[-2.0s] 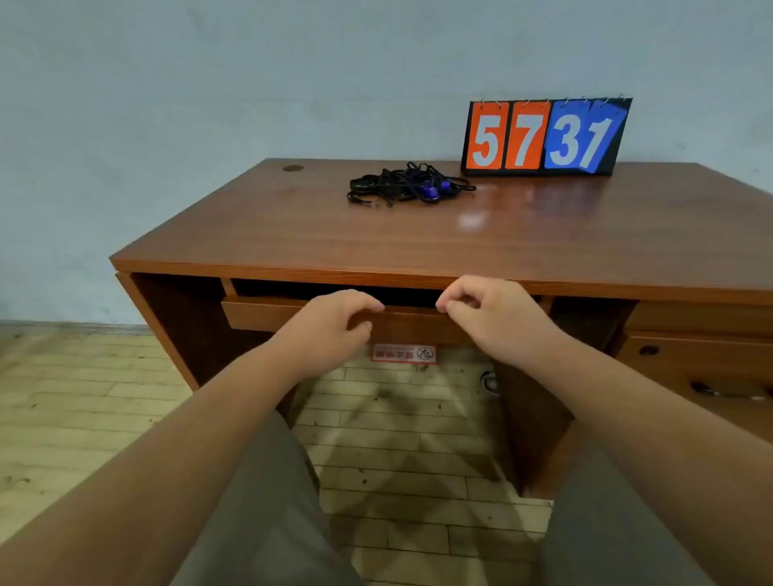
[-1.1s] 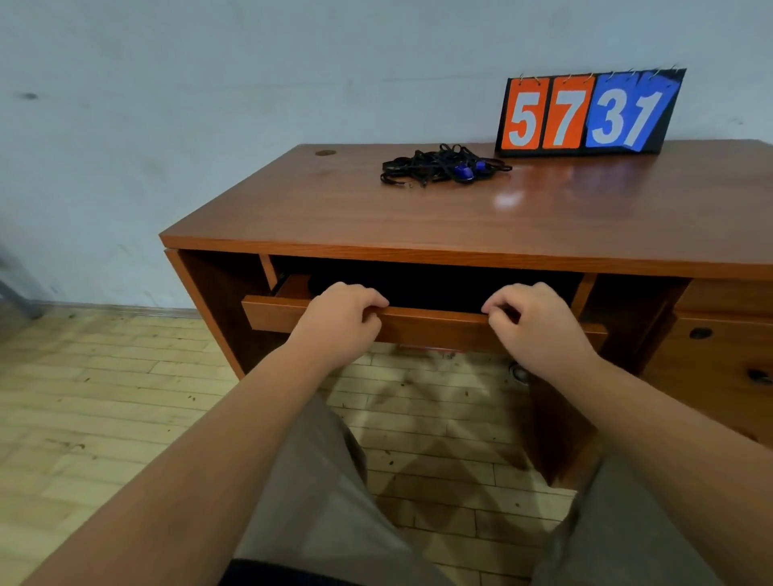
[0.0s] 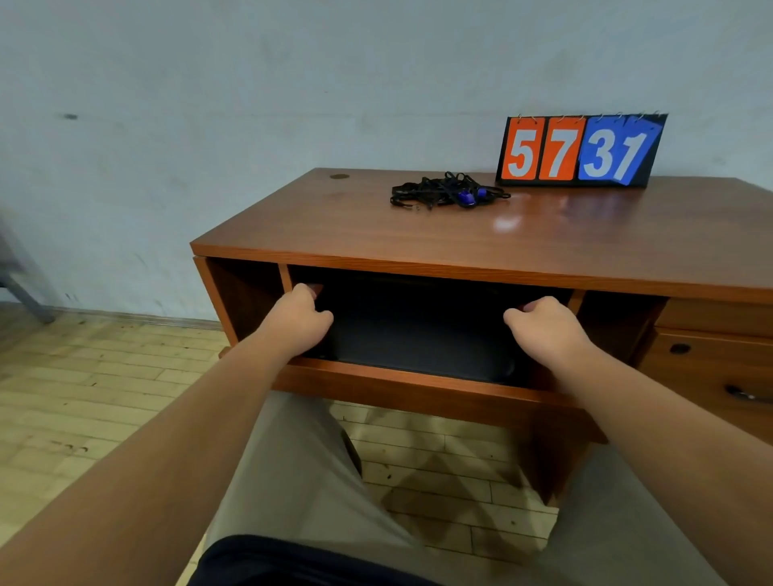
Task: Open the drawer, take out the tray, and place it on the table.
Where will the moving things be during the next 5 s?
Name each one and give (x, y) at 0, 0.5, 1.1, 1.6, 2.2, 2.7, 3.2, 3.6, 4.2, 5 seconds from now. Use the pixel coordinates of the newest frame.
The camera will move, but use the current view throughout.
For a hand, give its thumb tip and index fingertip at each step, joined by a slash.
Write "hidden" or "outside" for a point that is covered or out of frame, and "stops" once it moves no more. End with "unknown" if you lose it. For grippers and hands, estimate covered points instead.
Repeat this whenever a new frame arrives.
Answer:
wooden desk drawer: (408, 389) (408, 389) (408, 389) (408, 389) (408, 389) (408, 389) (408, 389) (408, 389) (423, 346) (422, 315)
black plastic tray: (419, 332) (417, 339) (415, 305) (441, 256) (443, 235) stops
left hand: (327, 311)/(313, 290) (321, 292)/(309, 300) (301, 258)/(291, 269) (329, 230)/(319, 237) (363, 222)/(347, 207) (358, 217)/(350, 206) (363, 227)/(354, 207) (398, 296)/(400, 286) (394, 366)/(411, 331) (377, 327)/(400, 293)
right hand: (514, 316)/(516, 327) (505, 306)/(520, 319) (527, 264)/(542, 291) (558, 236)/(572, 252) (533, 221)/(531, 248) (538, 217)/(538, 243) (543, 227)/(554, 210) (498, 278)/(488, 270) (453, 378)/(441, 342) (463, 340)/(455, 308)

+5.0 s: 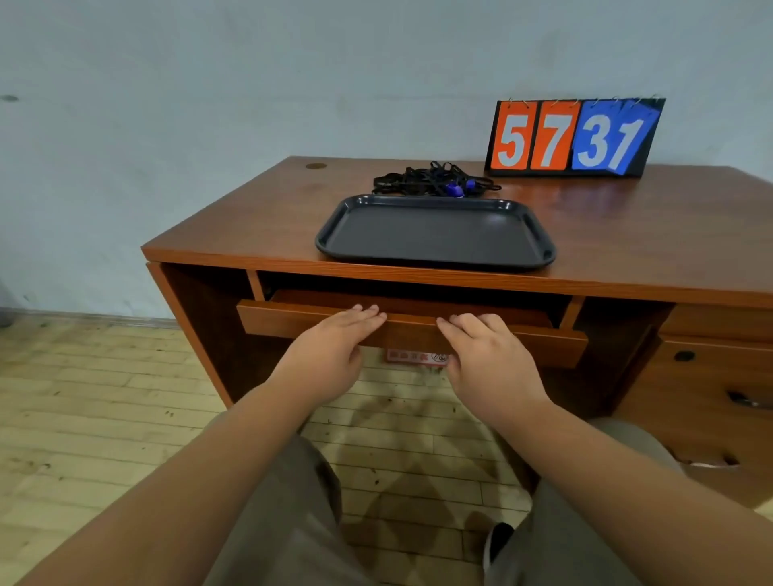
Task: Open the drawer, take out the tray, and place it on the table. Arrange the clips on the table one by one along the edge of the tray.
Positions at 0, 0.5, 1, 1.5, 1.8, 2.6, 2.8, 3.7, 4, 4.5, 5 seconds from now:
red whistle-shaped clip: hidden hidden hidden hidden hidden hidden hidden (411, 178) (409, 183) (410, 175) (402, 146)
blue whistle-shaped clip: (454, 190) (454, 190) (454, 190) (454, 190) (454, 190) (453, 188) (453, 185) (466, 174) (461, 179) (461, 178) (461, 168)
left hand: (358, 341)/(384, 301) (362, 341)/(384, 294) (379, 292)/(398, 293) (405, 182)/(427, 189) (408, 163)/(426, 169) (400, 156)/(410, 156) (397, 161)/(409, 160) (403, 176)/(422, 173) (408, 188)/(418, 176) (406, 179)/(412, 171) (401, 150)/(409, 137)
right hand: (454, 353)/(445, 317) (450, 350)/(452, 305) (462, 314)/(454, 329) (490, 195)/(477, 210) (486, 172)/(475, 183) (460, 178)/(449, 180) (455, 182)/(443, 183) (458, 173)/(455, 163) (455, 180)/(449, 177) (456, 181)/(449, 171) (458, 175)/(452, 160)

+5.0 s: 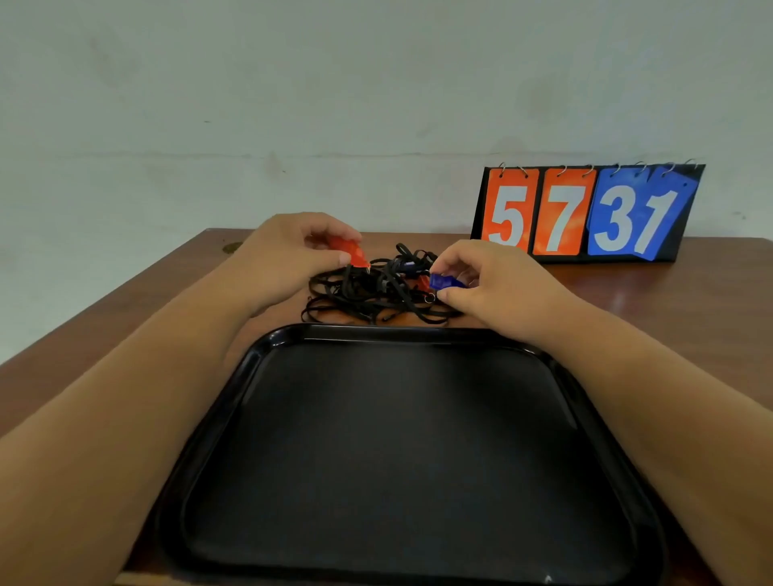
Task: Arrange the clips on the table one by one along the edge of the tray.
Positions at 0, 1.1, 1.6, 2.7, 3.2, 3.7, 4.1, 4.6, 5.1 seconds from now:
red whistle-shaped clip: (348, 251) (276, 337) (267, 322) (245, 301) (233, 281) (235, 279) (250, 286) hidden hidden
blue whistle-shaped clip: (446, 283) (339, 345) hidden (318, 331) (330, 310) (351, 297) (344, 313) (334, 315) (333, 316)
tangle of black cords: (386, 288) (386, 288) (386, 288) (386, 288) (386, 288) (386, 288) (386, 288) (386, 288) (379, 269)
left hand: (348, 257)/(359, 237) (270, 328)/(280, 308) (255, 316)/(279, 303) (286, 317)/(285, 300) (258, 291)/(270, 276) (237, 311)/(259, 271) (256, 310)/(287, 275) (297, 298)/(321, 286) (305, 302)/(322, 285)
right hand: (441, 295)/(430, 270) (337, 322)/(327, 309) (338, 327)/(299, 343) (314, 350)/(296, 336) (325, 320)/(322, 321) (341, 308)/(340, 308) (337, 295)/(330, 314) (328, 305)/(330, 324) (321, 313)/(323, 324)

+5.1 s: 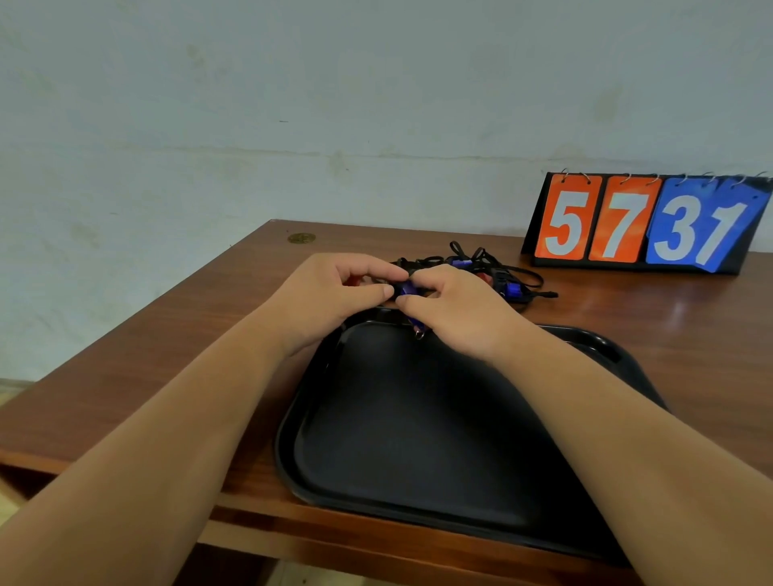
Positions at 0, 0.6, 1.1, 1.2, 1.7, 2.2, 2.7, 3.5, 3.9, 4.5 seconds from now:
red whistle-shaped clip: hidden hidden (365, 307) (363, 311) (366, 331) stops
blue whistle-shaped clip: (412, 302) (416, 296) (400, 326) (401, 326) (399, 334) (400, 335) (392, 334) stops
tangle of black cords: (441, 265) (398, 280) (441, 280) stops
left hand: (386, 288)/(403, 274) (333, 274)/(346, 247) (372, 300)/(377, 281) (374, 304)/(379, 286) (376, 315)/(378, 301) (370, 309)/(375, 306) (373, 314)/(380, 309) (369, 314)/(378, 311) (369, 314)/(378, 310) (363, 298)/(377, 301)
right hand: (398, 298)/(400, 309) (406, 287)/(400, 267) (394, 313)/(390, 296) (396, 313)/(393, 297) (393, 315)/(395, 309) (401, 307)/(393, 305) (393, 318)/(388, 307) (394, 318)/(388, 308) (391, 316)/(388, 309) (397, 308)/(392, 310)

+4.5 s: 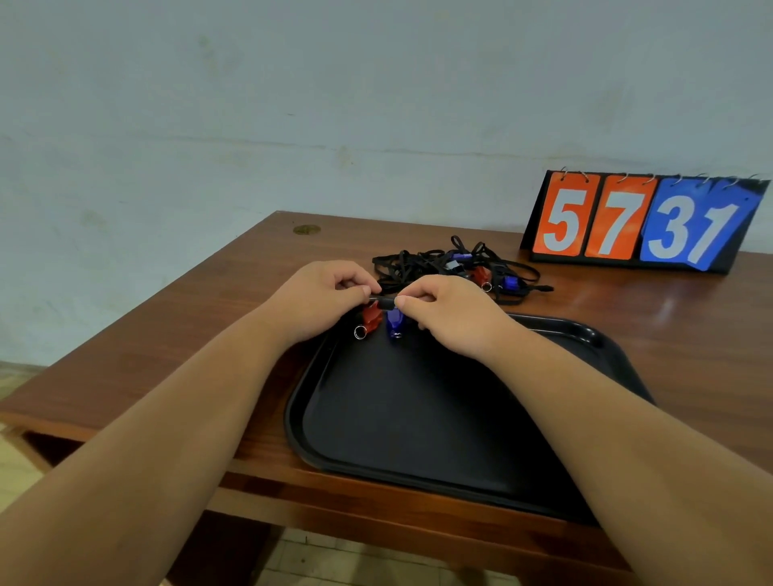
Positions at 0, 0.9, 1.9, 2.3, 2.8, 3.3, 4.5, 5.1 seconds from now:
black whistle-shaped clip: (454, 266) (454, 266) (475, 252) (459, 250) (432, 289) (426, 295) (417, 327) (416, 323)
blue whistle-shaped clip: (511, 283) (511, 283) (513, 285) (520, 269) (500, 263) (481, 254) (440, 328) (440, 331)
left hand: (368, 287)/(381, 290) (462, 243)/(471, 249) (482, 265)/(483, 250) (462, 247)/(474, 240) (433, 280)/(439, 273) (429, 288)/(425, 275) (426, 310)/(422, 304) (411, 312)/(422, 299)
right hand: (400, 297)/(395, 299) (528, 268)/(516, 262) (515, 291)/(512, 268) (514, 277)/(516, 255) (505, 258)/(494, 250) (488, 252)/(476, 248) (435, 310)/(437, 302) (437, 309)/(437, 308)

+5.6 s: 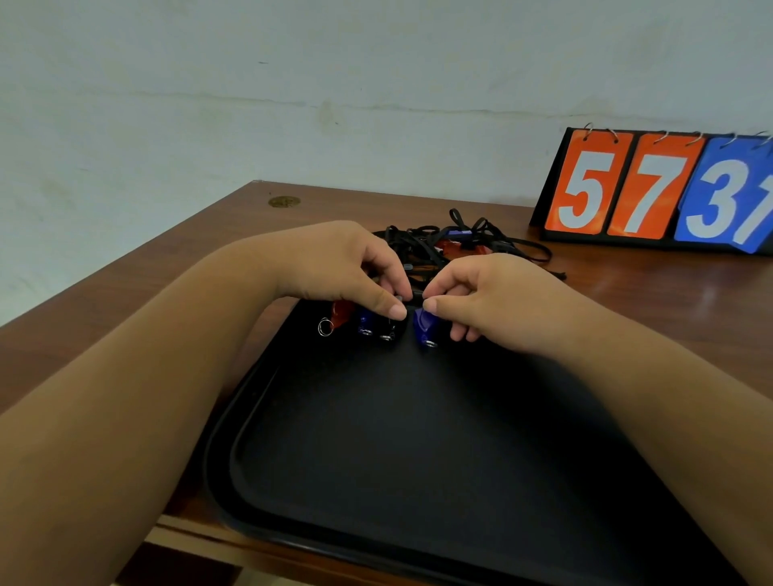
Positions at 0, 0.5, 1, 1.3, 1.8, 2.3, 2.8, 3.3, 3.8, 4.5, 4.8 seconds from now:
left hand: (405, 309)/(411, 295) (407, 254)/(411, 261) (404, 238)/(410, 249) (410, 248)/(416, 258) (444, 241)/(445, 250) (448, 229)/(466, 236) (433, 248)/(451, 241) (444, 217)/(450, 216) (452, 198)/(453, 193) (451, 200)/(462, 192) (451, 201)/(460, 193)
right hand: (424, 298)/(422, 300) (493, 235)/(481, 243) (509, 231)/(501, 240) (495, 258)/(487, 267) (491, 265)/(483, 280) (514, 226)/(484, 223) (503, 245)/(480, 241) (491, 264)/(466, 243) (490, 264)/(479, 233) (491, 265)/(476, 228) (488, 270)/(475, 221)

